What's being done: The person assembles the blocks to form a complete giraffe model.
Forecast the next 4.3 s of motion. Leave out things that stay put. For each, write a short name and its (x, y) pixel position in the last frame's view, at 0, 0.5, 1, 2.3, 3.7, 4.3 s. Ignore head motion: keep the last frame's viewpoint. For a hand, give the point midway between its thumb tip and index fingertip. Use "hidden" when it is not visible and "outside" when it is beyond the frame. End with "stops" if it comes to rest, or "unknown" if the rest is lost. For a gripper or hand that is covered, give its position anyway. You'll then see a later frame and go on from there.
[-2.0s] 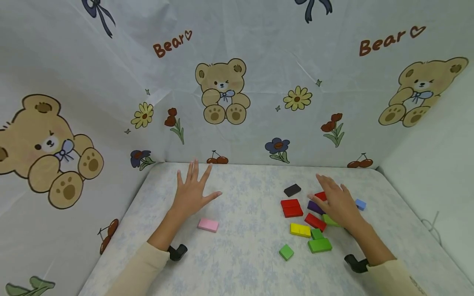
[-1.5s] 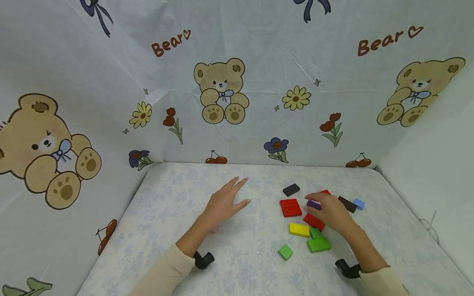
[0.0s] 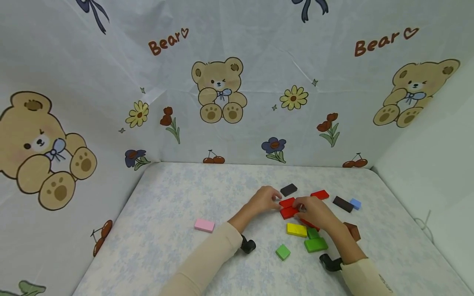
red rectangular block: (287, 202) (288, 202) (285, 202) (251, 220) (237, 228) (237, 228)
red rectangular block: (290, 212) (291, 214) (292, 215) (263, 231) (241, 240) (240, 239)
left hand: (285, 204) (289, 205) (283, 205) (250, 222) (235, 231) (233, 230)
right hand: (297, 213) (298, 217) (299, 218) (271, 235) (249, 243) (246, 237)

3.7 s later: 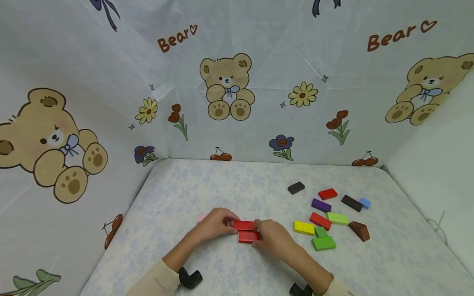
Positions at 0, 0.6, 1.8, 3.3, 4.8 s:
yellow rectangular block: (304, 228) (304, 228) (304, 228) (297, 224) (261, 230)
right hand: (256, 241) (253, 234) (268, 225) (303, 229) (265, 235)

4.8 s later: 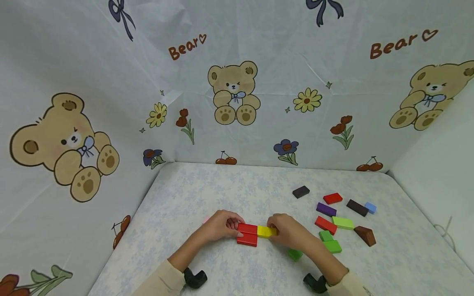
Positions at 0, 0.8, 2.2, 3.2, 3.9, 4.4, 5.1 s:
red rectangular block: (326, 225) (326, 225) (326, 226) (326, 225) (317, 221) (297, 229) (276, 241)
right hand: (271, 237) (274, 236) (338, 231) (335, 232) (325, 229) (306, 236) (283, 247)

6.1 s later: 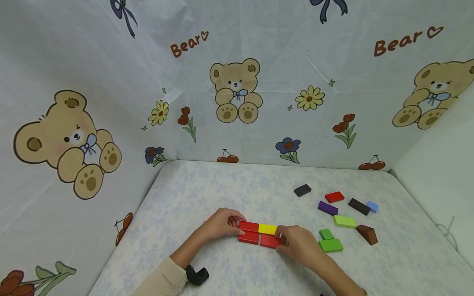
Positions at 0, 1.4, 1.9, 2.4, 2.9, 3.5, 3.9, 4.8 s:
green rectangular block: (331, 245) (331, 245) (331, 245) (331, 245) (330, 247) (329, 249) (326, 256) (315, 252)
right hand: (279, 248) (279, 247) (308, 237) (335, 242) (343, 250) (342, 252) (334, 258) (321, 254)

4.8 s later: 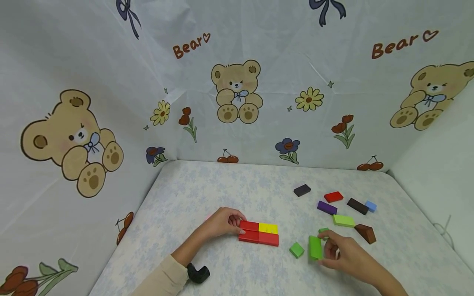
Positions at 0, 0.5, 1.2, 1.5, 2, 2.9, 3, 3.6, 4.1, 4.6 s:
green rectangular block: (315, 248) (288, 252) (257, 263) (252, 260) (250, 259) (243, 252) stops
right hand: (321, 253) (293, 257) (262, 269) (257, 267) (254, 266) (247, 260) (247, 260) (246, 260) (261, 243) (290, 220)

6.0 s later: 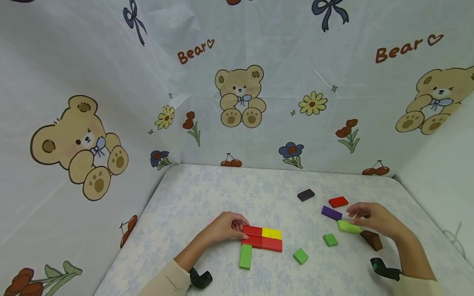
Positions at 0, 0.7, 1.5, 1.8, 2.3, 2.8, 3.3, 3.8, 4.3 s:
light green rectangular block: (349, 227) (349, 226) (337, 228) (337, 229) (335, 229) (333, 226) (326, 216) (314, 216) (305, 220)
right hand: (352, 218) (356, 228) (343, 231) (343, 229) (340, 231) (339, 228) (331, 221) (319, 218) (309, 222)

